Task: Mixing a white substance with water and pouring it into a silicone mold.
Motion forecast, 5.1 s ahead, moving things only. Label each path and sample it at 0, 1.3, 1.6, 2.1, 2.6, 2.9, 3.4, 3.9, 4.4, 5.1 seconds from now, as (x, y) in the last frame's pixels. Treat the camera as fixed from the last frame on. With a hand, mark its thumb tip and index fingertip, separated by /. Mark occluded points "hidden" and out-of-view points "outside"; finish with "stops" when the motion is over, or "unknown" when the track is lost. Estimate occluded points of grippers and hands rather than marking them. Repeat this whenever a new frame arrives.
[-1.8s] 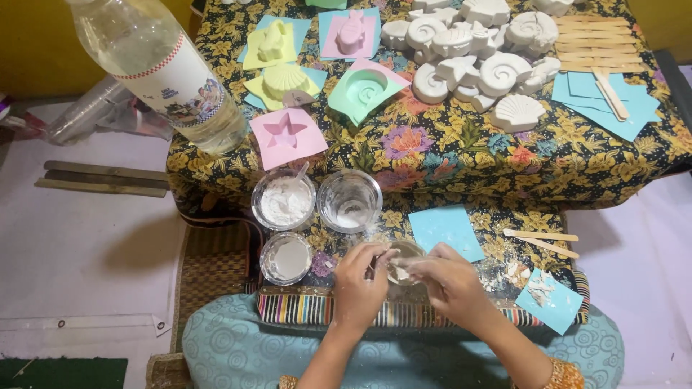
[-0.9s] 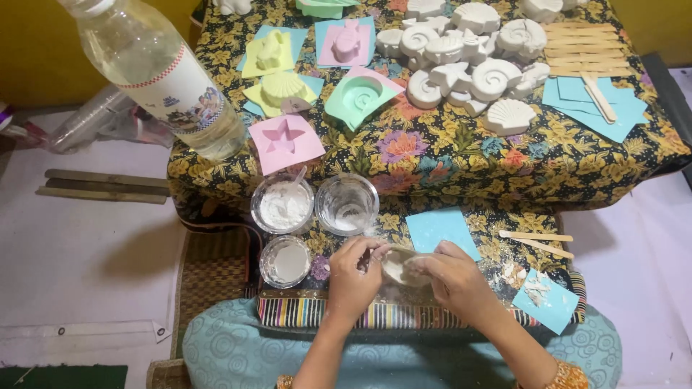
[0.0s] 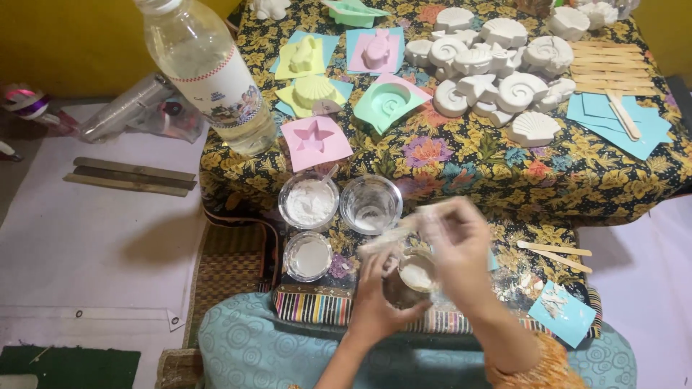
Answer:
plaster-coated wooden stirring stick: (400, 231) (439, 276) (430, 265) (427, 274) (426, 271) (434, 273) (445, 278) (441, 283) (438, 279) (446, 265)
left hand: (430, 305)/(392, 246) (429, 298)/(414, 252) stops
right hand: (421, 221)/(425, 223) (444, 283)/(441, 276) (434, 276)/(430, 269) (425, 281)/(427, 277) (434, 280)/(433, 278) (447, 281)/(443, 282) (441, 283)/(449, 280) (437, 284)/(439, 282) (435, 281)/(437, 278) (441, 271)/(449, 270)

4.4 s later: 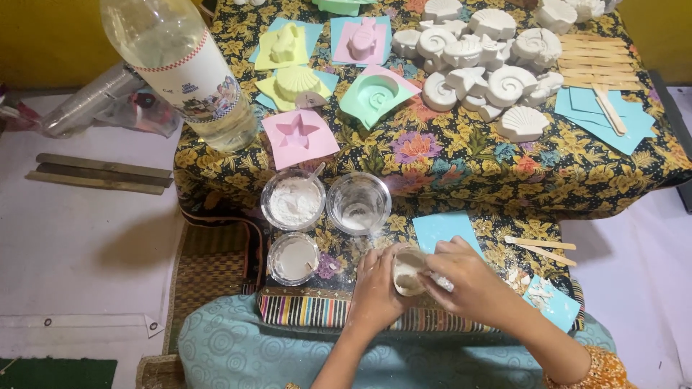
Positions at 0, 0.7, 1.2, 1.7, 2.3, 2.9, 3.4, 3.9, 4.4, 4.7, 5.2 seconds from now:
small mixing cup of plaster paste: (409, 272) (413, 273) (411, 274) (411, 272) (413, 271) (409, 273) (384, 269) stops
plaster-coated wooden stirring stick: (428, 276) (436, 261) (424, 274) (424, 282) (419, 280) (416, 264) (380, 253) stops
clear plastic spoon: (314, 176) (314, 176) (314, 176) (314, 176) (314, 176) (314, 176) (307, 180) (320, 179) (347, 186) (420, 235) (421, 271)
left hand: (427, 296)/(401, 245) (420, 298)/(403, 245) (425, 298)/(403, 246) (430, 299)/(402, 245) (419, 301)/(404, 246) (414, 300)/(401, 246) (395, 295)/(370, 250) (391, 291)/(375, 253) (398, 292)/(366, 249) stops
right hand: (426, 279)/(428, 276) (431, 268)/(439, 267) (427, 280)/(424, 271) (437, 281)/(435, 285) (431, 280)/(429, 284) (422, 272)/(422, 268) (315, 183)/(311, 169) (338, 156)/(331, 170) (394, 150)/(379, 162) (471, 210)/(455, 222) (470, 275)/(451, 279)

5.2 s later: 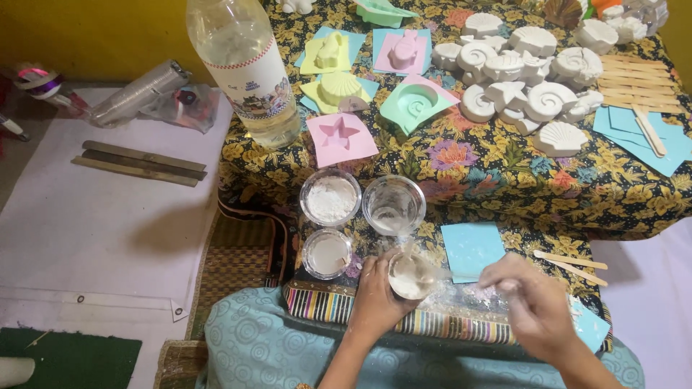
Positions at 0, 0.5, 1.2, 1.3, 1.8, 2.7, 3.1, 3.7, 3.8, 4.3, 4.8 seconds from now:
small mixing cup of plaster paste: (412, 274) (411, 273) (422, 284) stops
plaster-coated wooden stirring stick: (409, 254) (409, 254) (430, 277) (430, 277) (426, 291) (436, 286) (430, 276) (434, 280) (431, 277) (430, 294) (436, 288)
clear plastic spoon: (452, 276) (349, 188) (360, 183) stops
left hand: (423, 302)/(397, 250) (421, 300)/(402, 250) (435, 308)/(411, 259) (435, 309)/(409, 260) (435, 314)/(413, 260) (434, 311)/(414, 261) (432, 311)/(415, 259) (430, 314)/(414, 259) (432, 314)/(414, 258) stops
right hand: (503, 283)/(483, 285) (358, 191)/(348, 168) (426, 291)/(428, 273) (427, 284)/(431, 271) (437, 300)/(427, 298) (461, 301)/(447, 301) (447, 283)/(431, 285) (453, 279)/(438, 282) (447, 281)/(433, 287) (450, 297)/(433, 302) (454, 296)/(438, 296)

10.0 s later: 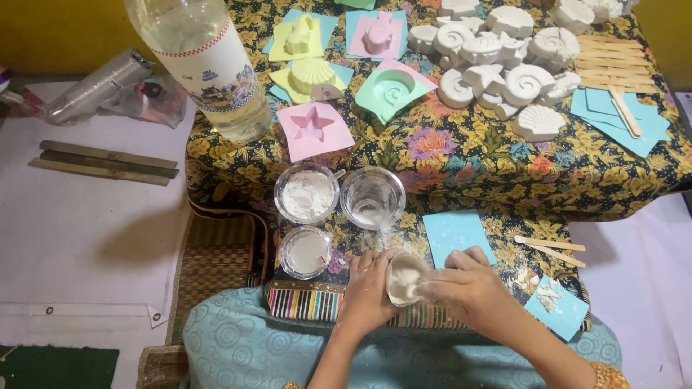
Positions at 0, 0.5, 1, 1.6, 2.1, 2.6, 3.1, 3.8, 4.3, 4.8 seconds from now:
small mixing cup of plaster paste: (407, 280) (405, 278) (404, 277) (400, 267) (399, 266) (401, 266) (399, 266) (398, 268) (399, 269) (401, 274)
plaster-coated wooden stirring stick: (416, 287) (413, 275) (410, 265) (413, 271) hidden hidden hidden hidden hidden hidden
clear plastic spoon: (334, 177) (334, 177) (334, 177) (323, 176) (338, 171) (335, 174) (341, 170) (441, 251) (406, 217) (331, 175)
left hand: (413, 307)/(398, 253) (421, 306)/(399, 260) (414, 302)/(397, 253) (406, 291)/(387, 246) (401, 293)/(389, 250) (404, 293)/(388, 249) (403, 295)/(394, 250) (406, 292)/(384, 246) (405, 294)/(386, 247) (405, 299)/(395, 254)
right hand: (434, 297)/(417, 291) (433, 289)/(418, 287) (429, 271)/(414, 266) (322, 162)/(316, 167) (357, 144)/(351, 162) (343, 154)/(340, 174) (363, 145)/(355, 160) (490, 231)/(475, 254) (431, 213)/(421, 227) (413, 244)/(407, 210)

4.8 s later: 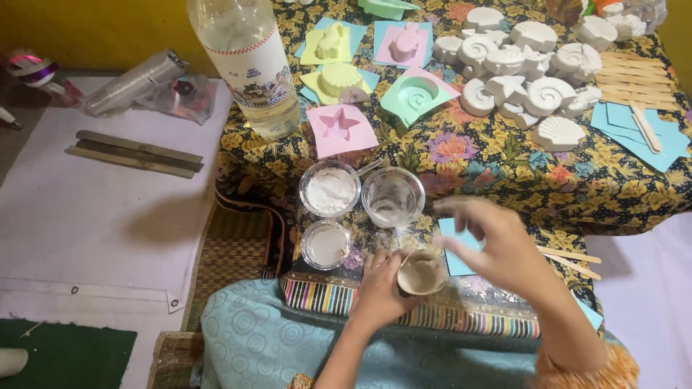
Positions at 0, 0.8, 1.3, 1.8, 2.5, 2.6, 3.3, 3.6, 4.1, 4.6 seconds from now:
left hand: (423, 298)/(415, 253) (426, 301)/(413, 244) (429, 300)/(413, 242) (426, 299)/(409, 239) (419, 303)/(413, 239) (413, 306)/(413, 238) (413, 306)/(413, 238) (413, 305)/(410, 238) (416, 306)/(412, 237) (410, 313)/(410, 236)
right hand: (438, 241)/(433, 208) (462, 289)/(446, 285) (449, 283)/(436, 280) (452, 281)/(439, 272) (451, 281)/(433, 280) (453, 291)/(435, 292) (462, 283)/(448, 281) (448, 289)/(440, 285) (446, 291)/(436, 287) (458, 289)/(447, 282)

